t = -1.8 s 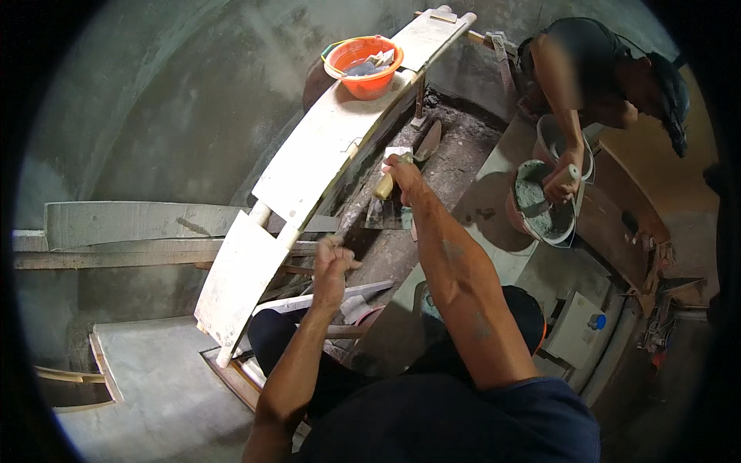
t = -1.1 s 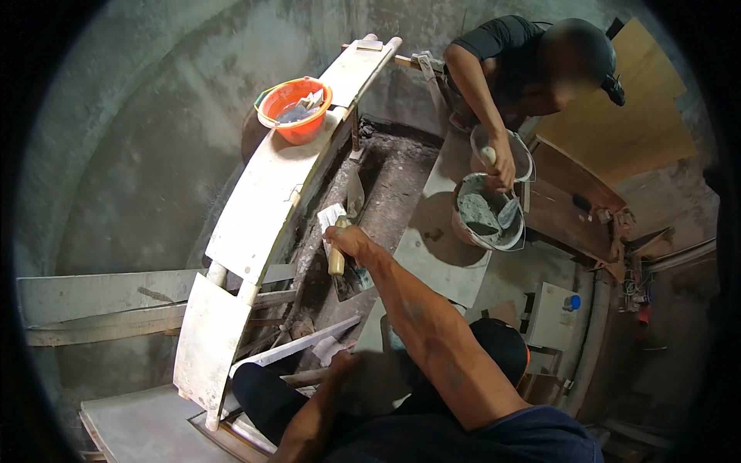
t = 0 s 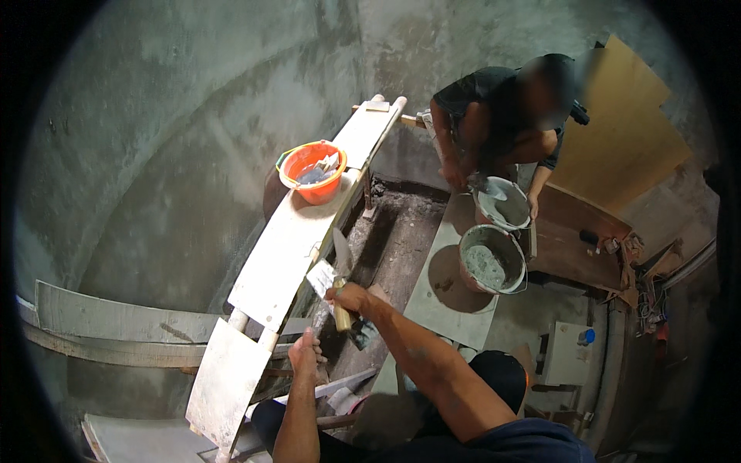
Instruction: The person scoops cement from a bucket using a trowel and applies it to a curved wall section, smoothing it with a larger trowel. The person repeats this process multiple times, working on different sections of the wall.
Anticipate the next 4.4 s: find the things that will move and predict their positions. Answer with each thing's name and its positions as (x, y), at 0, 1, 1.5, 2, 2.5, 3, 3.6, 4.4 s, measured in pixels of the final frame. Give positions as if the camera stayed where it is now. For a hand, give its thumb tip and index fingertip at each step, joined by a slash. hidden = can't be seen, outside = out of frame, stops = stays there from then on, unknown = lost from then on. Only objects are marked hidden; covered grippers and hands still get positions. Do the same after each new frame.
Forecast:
pointed trowel with wooden handle: (342, 275) (450, 238) (483, 256) (471, 304) (471, 293) (475, 291) (476, 300) (468, 297)
large rectangular plastering trowel: (340, 304) (276, 319) (278, 337) (294, 330) (290, 331) (295, 325) (291, 325) (285, 325)
bucket of cement mix: (491, 260) (491, 260) (489, 260) (467, 287) (464, 295) stops
left hand: (311, 333)/(317, 343) (284, 338)/(277, 328) (287, 357)/(281, 348) (303, 353)/(297, 342) (300, 354)/(294, 344) (304, 347)/(297, 336) (302, 346)/(295, 334) (299, 347)/(291, 336)
right hand: (326, 298)/(326, 300) (481, 264)/(477, 256) (497, 263)/(497, 262) (490, 308)/(492, 304) (487, 305)/(490, 304) (480, 305)/(486, 301) (482, 310)/(494, 312) (476, 303)/(486, 304)

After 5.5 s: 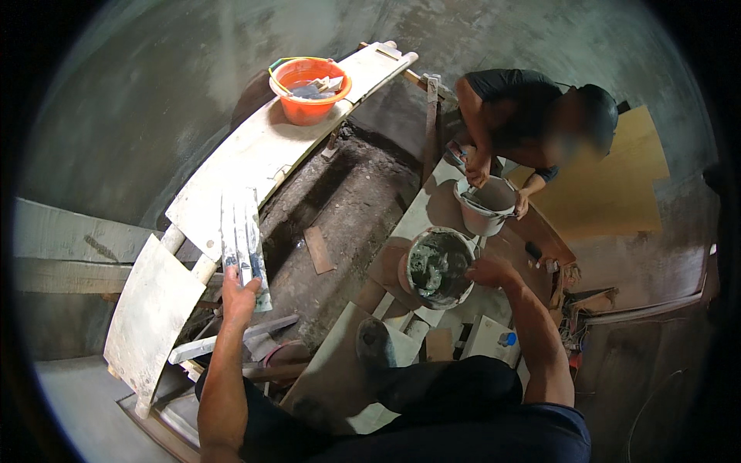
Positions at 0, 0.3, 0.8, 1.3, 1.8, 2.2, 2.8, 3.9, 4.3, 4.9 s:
pointed trowel with wooden handle: (456, 273) (435, 273) (439, 250) (451, 283) (441, 290) (440, 284) (444, 289) (449, 296) (450, 291) (453, 298)
large rectangular plastering trowel: (243, 250) (266, 244) (255, 246) (255, 248) (255, 249) (254, 247) (248, 250) (204, 249) (202, 240) (208, 238)
left hand: (257, 280)/(249, 266) (276, 275)/(267, 264) (268, 276)/(260, 262) (268, 275)/(259, 264) (267, 276)/(259, 264) (266, 274)/(256, 261) (260, 277)/(252, 262) (250, 263)/(242, 259) (253, 263)/(244, 256) (255, 261)/(248, 255)
right hand: (467, 275)/(476, 278) (445, 281)/(446, 281) (458, 259)/(452, 251) (455, 289)/(465, 289) (456, 293)/(456, 291) (450, 289)/(454, 289) (461, 295)/(466, 292) (465, 313)/(471, 307) (477, 311)/(475, 301) (485, 321)/(477, 311)

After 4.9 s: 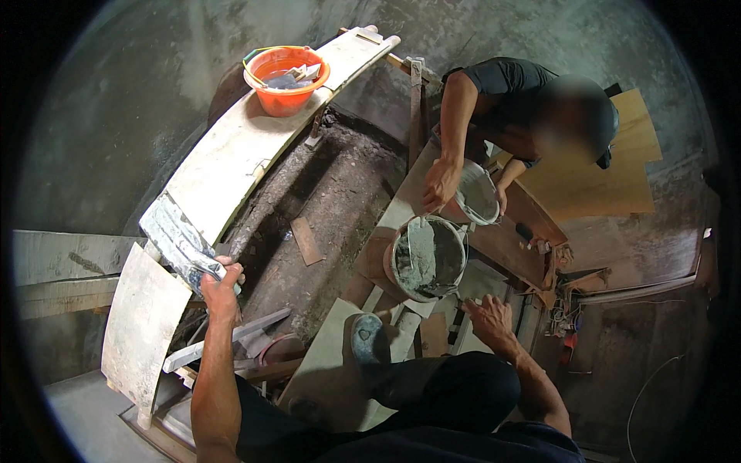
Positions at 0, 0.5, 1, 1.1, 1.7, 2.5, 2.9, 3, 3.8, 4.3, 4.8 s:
pointed trowel with wooden handle: (443, 291) (441, 290) (445, 278) (440, 269) (437, 277) (427, 276) (433, 266) (429, 270) (422, 241) (434, 244) (442, 258)
large rectangular plastering trowel: (186, 247) (184, 247) (177, 271) (219, 251) (208, 250) (203, 250) (200, 252) (199, 252) (286, 231) (367, 222) (370, 229)
left hand: (237, 267)/(229, 261) (234, 267)/(226, 262) (242, 266)/(230, 255) (275, 278)/(268, 267) (267, 268)/(259, 259) (265, 267)/(258, 259) (261, 268)/(253, 260) (260, 268)/(252, 259) (325, 258)/(319, 256) (392, 252)/(386, 252) (393, 257)/(384, 266)
right hand: (478, 314)/(469, 303) (475, 313)/(466, 301) (479, 307)/(473, 291) (474, 294)/(469, 278) (450, 276)/(457, 283) (443, 280)/(446, 280) (444, 280)/(447, 275) (444, 273)/(445, 267) (454, 254)/(444, 247) (462, 264)/(458, 252) (458, 268)/(459, 262)

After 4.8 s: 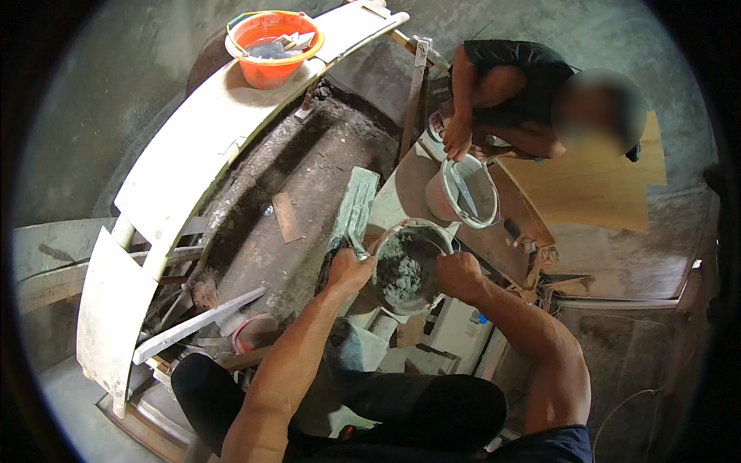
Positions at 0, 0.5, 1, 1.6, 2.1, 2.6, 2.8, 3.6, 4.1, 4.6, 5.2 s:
pointed trowel with wooden handle: (428, 264) (424, 274) (399, 290) (433, 277) (410, 281) (424, 281) (417, 291) (418, 276) (416, 283) hidden hidden
large rectangular plastering trowel: (351, 225) (352, 227) (347, 229) (347, 223) (347, 225) (347, 225) (348, 226) (348, 226) (354, 225) (363, 224) (371, 216)
left hand: (373, 260)/(363, 268) (375, 256)/(358, 263) (372, 258)/(369, 265) (374, 259)/(367, 267) (377, 257)/(372, 264) (374, 257)/(365, 270) (374, 257)/(365, 267) (379, 258)/(365, 267) (382, 259)/(371, 263) (388, 255)/(384, 258) (386, 251)/(385, 251)
right hand: (444, 278)/(446, 270) (434, 288)/(445, 295) (413, 291)/(399, 303) (455, 298)/(455, 289) (436, 290)/(434, 281) (432, 290)/(439, 283) (425, 301)/(432, 300) (434, 284)/(437, 279) (427, 296)/(431, 290) (414, 271)/(420, 261) (407, 259)/(414, 254)

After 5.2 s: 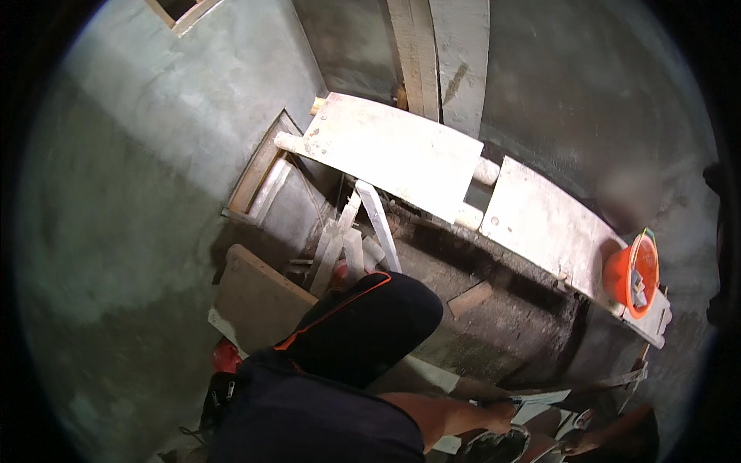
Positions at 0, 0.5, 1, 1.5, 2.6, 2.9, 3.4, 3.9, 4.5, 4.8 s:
pointed trowel with wooden handle: hidden hidden hidden hidden (507, 446) (501, 456) (504, 456) (477, 456) (497, 441) outside
large rectangular plastering trowel: (529, 407) (530, 407) (522, 404) (521, 406) (523, 392) (522, 396) (521, 393) (513, 391) (515, 391) (520, 391)
left hand: (503, 425)/(501, 424) (503, 426)/(501, 424) (503, 425)/(499, 424) (503, 427)/(501, 422) (504, 423)/(493, 416) (498, 423)/(485, 417) (501, 422)/(489, 413) stops
right hand: (491, 438)/(492, 441) (488, 448)/(487, 453) outside outside/(483, 457) outside/(511, 456) outside outside (470, 462)/outside (492, 453)/(489, 447) outside

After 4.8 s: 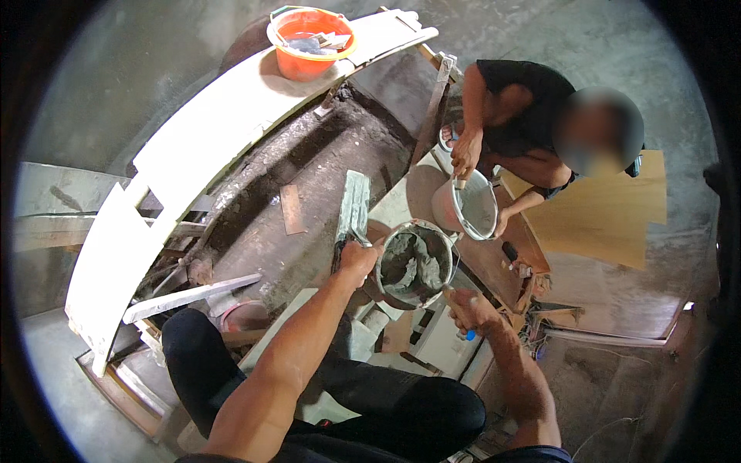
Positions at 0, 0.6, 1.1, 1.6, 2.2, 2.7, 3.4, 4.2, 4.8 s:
pointed trowel with wooden handle: (435, 279) (403, 270) (409, 283) (418, 289) (431, 287) (463, 236) (455, 243) (468, 289) (478, 226)
large rectangular plastering trowel: (352, 220) (352, 219) (333, 215) (346, 214) (378, 252) (445, 257) (454, 244) (428, 200) (399, 243)
left hand: (383, 248)/(370, 257) (382, 249)/(373, 256) (354, 248)/(334, 246) (343, 239)/(322, 221) (370, 244)/(382, 252) (418, 252)/(442, 253) (434, 225)/(465, 223) (408, 182)/(451, 181) (347, 221)/(403, 224)
right hand: (454, 292)/(448, 298) (410, 293)/(412, 284) (418, 314)/(417, 324) (414, 322)/(409, 328) (421, 324)/(418, 329) (448, 276)/(470, 264) (442, 292)/(460, 280) (460, 330)/(476, 317) (497, 284)/(479, 264)

